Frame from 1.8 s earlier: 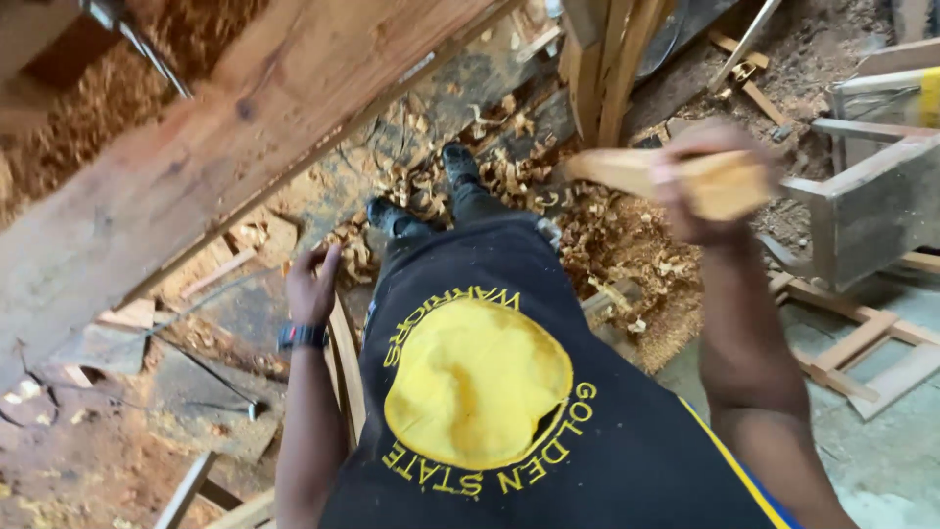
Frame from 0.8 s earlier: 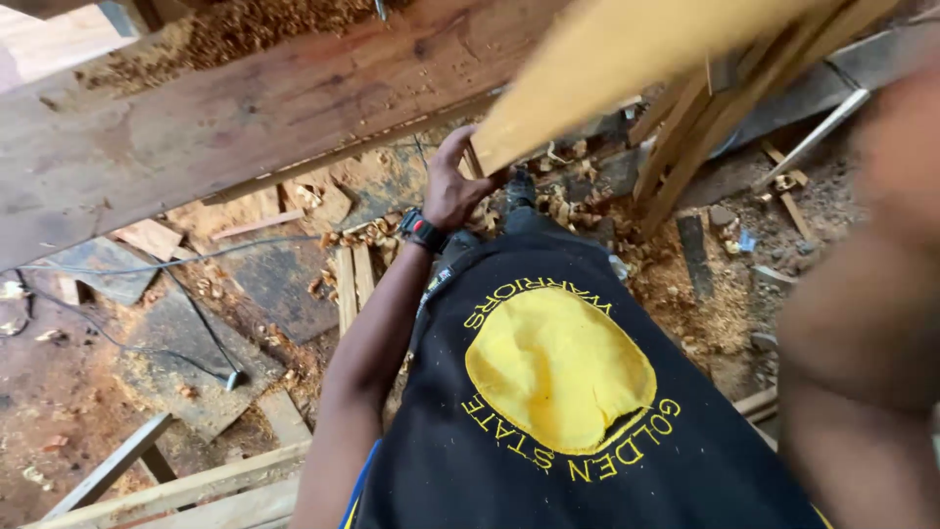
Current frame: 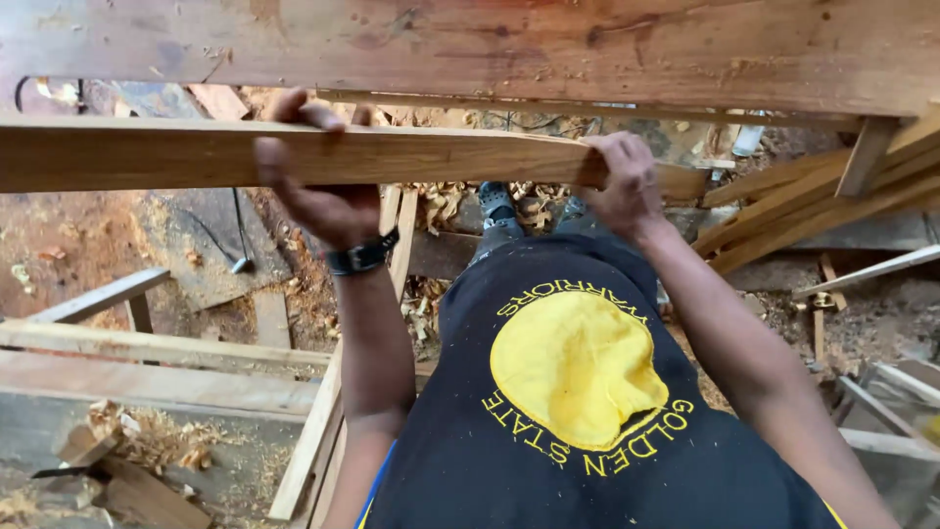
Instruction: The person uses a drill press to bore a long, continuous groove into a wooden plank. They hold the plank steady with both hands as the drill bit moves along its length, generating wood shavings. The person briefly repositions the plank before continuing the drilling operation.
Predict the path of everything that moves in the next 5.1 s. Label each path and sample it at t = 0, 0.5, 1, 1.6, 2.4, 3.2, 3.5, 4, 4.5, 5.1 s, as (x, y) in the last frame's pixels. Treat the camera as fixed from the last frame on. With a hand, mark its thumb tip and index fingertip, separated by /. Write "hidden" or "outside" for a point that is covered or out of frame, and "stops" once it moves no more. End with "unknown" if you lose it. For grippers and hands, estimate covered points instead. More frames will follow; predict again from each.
long, slightly curved light wooden plank: (397, 154) (531, 108) (645, 55) (661, 23) (650, 32) (634, 6) (631, 2) (628, 0) (625, 8) outside
left hand: (291, 144)/(317, 105) (355, 115)/(377, 115) (514, 30)/(509, 81) (467, 66)/(441, 15) (471, 54)/(479, 16) (455, 26)/(451, 2) (456, 29)/(470, 2) (461, 20)/outside (463, 10)/outside outside
right hand: (573, 175)/(585, 139) (634, 101)/(627, 66) (769, 72)/(751, 26) (692, 58)/(702, 8) (699, 49)/(715, 36) (667, 38)/(707, 1) (666, 30)/outside (672, 20)/outside (677, 24)/(711, 1) outside

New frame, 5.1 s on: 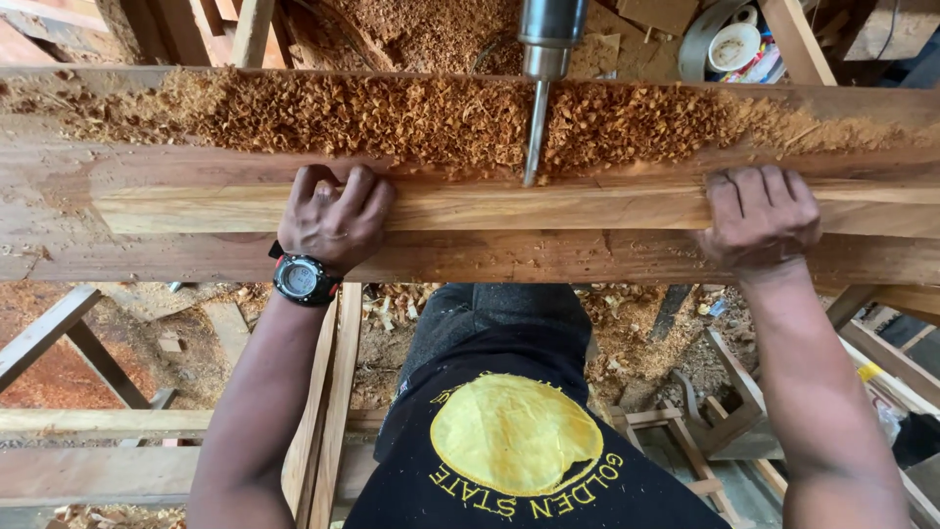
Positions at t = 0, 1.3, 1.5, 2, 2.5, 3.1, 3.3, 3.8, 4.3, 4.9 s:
long, slightly curved light wooden plank: (595, 207) (592, 195) (589, 222) (581, 216) (580, 214) (575, 210) (576, 207) (578, 199) (583, 191) (584, 221)
left hand: (367, 190)/(382, 181) (369, 180)/(380, 168) (374, 212)/(384, 192) (361, 208)/(372, 191) (358, 198)/(370, 186) (349, 189)/(370, 179) (342, 185)/(366, 178) (342, 176)/(362, 171) (353, 171)/(363, 162) (351, 212)/(367, 195)
right hand: (693, 195)/(717, 178) (671, 194)/(717, 161) (661, 242)/(701, 189) (655, 243)/(692, 182) (658, 244)/(696, 180) (651, 235)/(697, 179) (657, 232)/(700, 175) (655, 220)/(705, 170) (658, 206)/(708, 165) (654, 231)/(692, 193)

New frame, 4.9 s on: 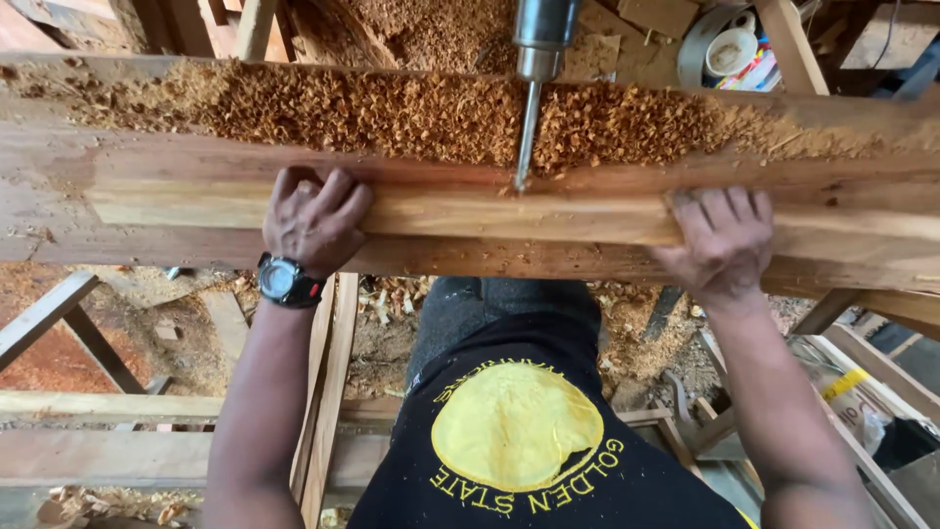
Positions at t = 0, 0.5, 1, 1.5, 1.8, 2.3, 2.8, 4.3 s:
long, slightly curved light wooden plank: (573, 219) (568, 221) (567, 213) (561, 211) (561, 210) (562, 201) (566, 193) (553, 210)
left hand: (348, 203)/(364, 187) (346, 200)/(358, 187) (341, 196)/(355, 181) (334, 188)/(350, 178) (336, 181)/(347, 173) (335, 170)/(348, 168) (333, 162)/(348, 163) (364, 189)/(378, 177)
right hand: (640, 231)/(678, 195) (658, 249)/(702, 198) (657, 244)/(702, 192) (656, 236)/(701, 194) (658, 240)/(704, 193) (661, 230)/(707, 182) (664, 225)/(712, 175) (639, 243)/(683, 186)

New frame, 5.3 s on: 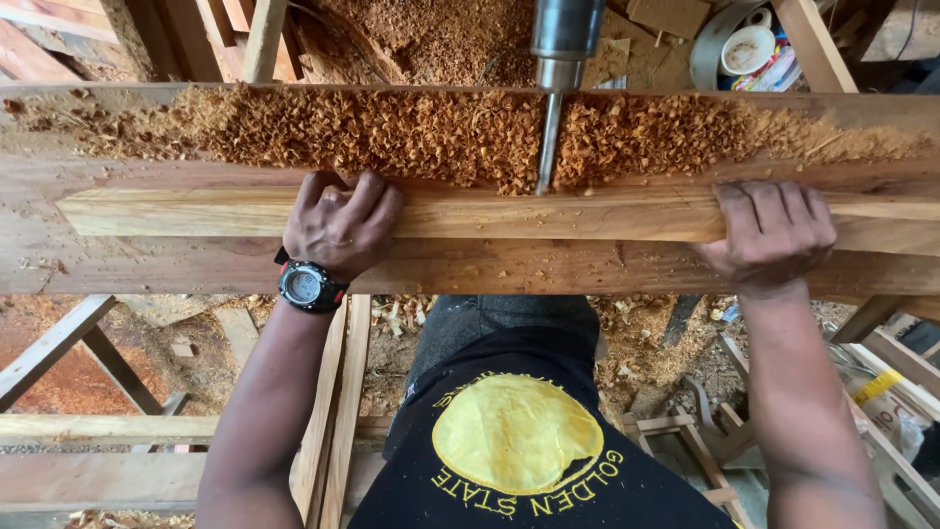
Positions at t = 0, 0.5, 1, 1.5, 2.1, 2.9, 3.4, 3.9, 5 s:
long, slightly curved light wooden plank: (585, 216) (586, 208) (592, 205) (591, 238) (586, 228) (581, 224) (582, 215) (588, 206) (572, 228)
left hand: (374, 196)/(391, 186) (378, 189)/(392, 177) (392, 196)/(399, 171) (387, 231)/(391, 210) (378, 216)/(385, 199) (363, 203)/(380, 195) (370, 195)/(380, 186) (365, 189)/(380, 183) (357, 207)/(367, 202)
right hand: (682, 249)/(726, 185) (684, 243)/(731, 178) (687, 225)/(733, 172) (681, 270)/(730, 210) (688, 260)/(734, 200) (689, 251)/(735, 201) (694, 245)/(743, 192) (699, 233)/(750, 181) (687, 254)/(740, 209)

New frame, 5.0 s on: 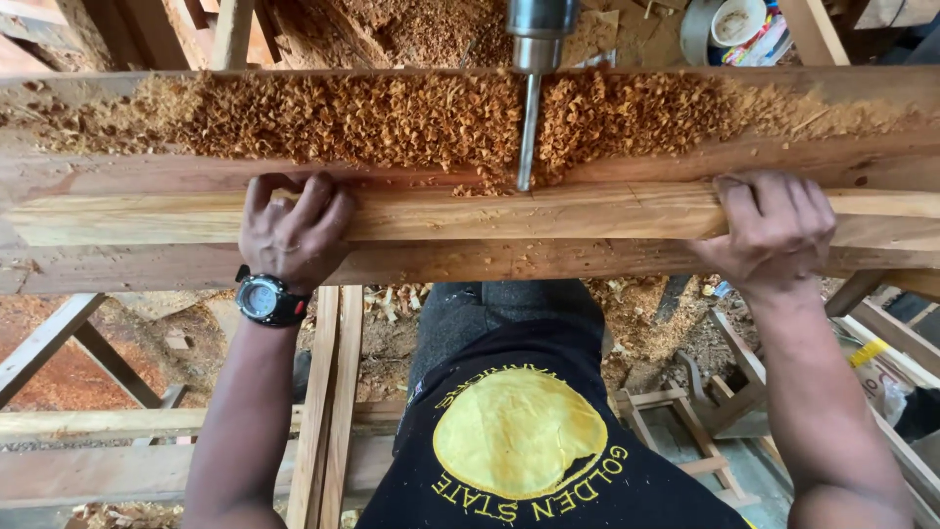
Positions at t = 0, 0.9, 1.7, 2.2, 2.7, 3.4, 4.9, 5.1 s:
long, slightly curved light wooden plank: (555, 212) (546, 210) (548, 209) (553, 204) (561, 191) (555, 188) (563, 208) (564, 205)
left hand: (336, 195)/(345, 190) (329, 192)/(343, 183) (330, 186)/(342, 181) (320, 179)/(338, 181) (323, 176)/(335, 176) (358, 180)/(332, 172) (345, 190)/(354, 183) (343, 188)/(354, 178)
right hand: (672, 235)/(726, 188) (670, 218)/(724, 182) (666, 235)/(723, 181) (679, 233)/(730, 174) (688, 217)/(733, 163) (672, 207)/(732, 178) (696, 224)/(743, 177) (693, 225)/(745, 177)

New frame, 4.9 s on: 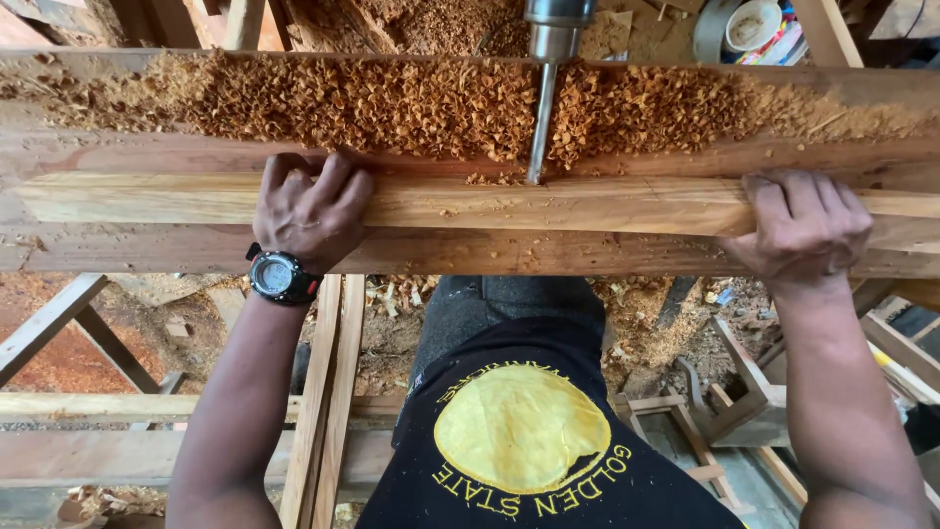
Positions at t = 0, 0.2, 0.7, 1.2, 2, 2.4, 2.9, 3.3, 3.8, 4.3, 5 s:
long, slightly curved light wooden plank: (573, 206) (574, 203) (574, 193) (575, 195) (588, 190) (582, 195) (584, 182) (589, 180) (578, 192) (572, 181) (565, 197)
left hand: (354, 180)/(364, 173) (352, 178)/(365, 168) (342, 170)/(353, 164) (348, 166)/(348, 163) (356, 163)/(364, 159) (350, 174)/(365, 169) (353, 162)/(362, 165) (353, 163)/(366, 162) (355, 173)/(367, 167) (347, 154)/(365, 150) (346, 169)/(359, 165)
right hand: (707, 226)/(755, 180) (703, 227)/(757, 181) (710, 220)/(767, 173) (768, 171)/(765, 175) (737, 182)/(774, 164) (756, 179)/(763, 168) (774, 159)/(775, 164) (733, 182)/(772, 158) (751, 174)/(764, 165) (717, 199)/(761, 159) (697, 201)/(752, 177)

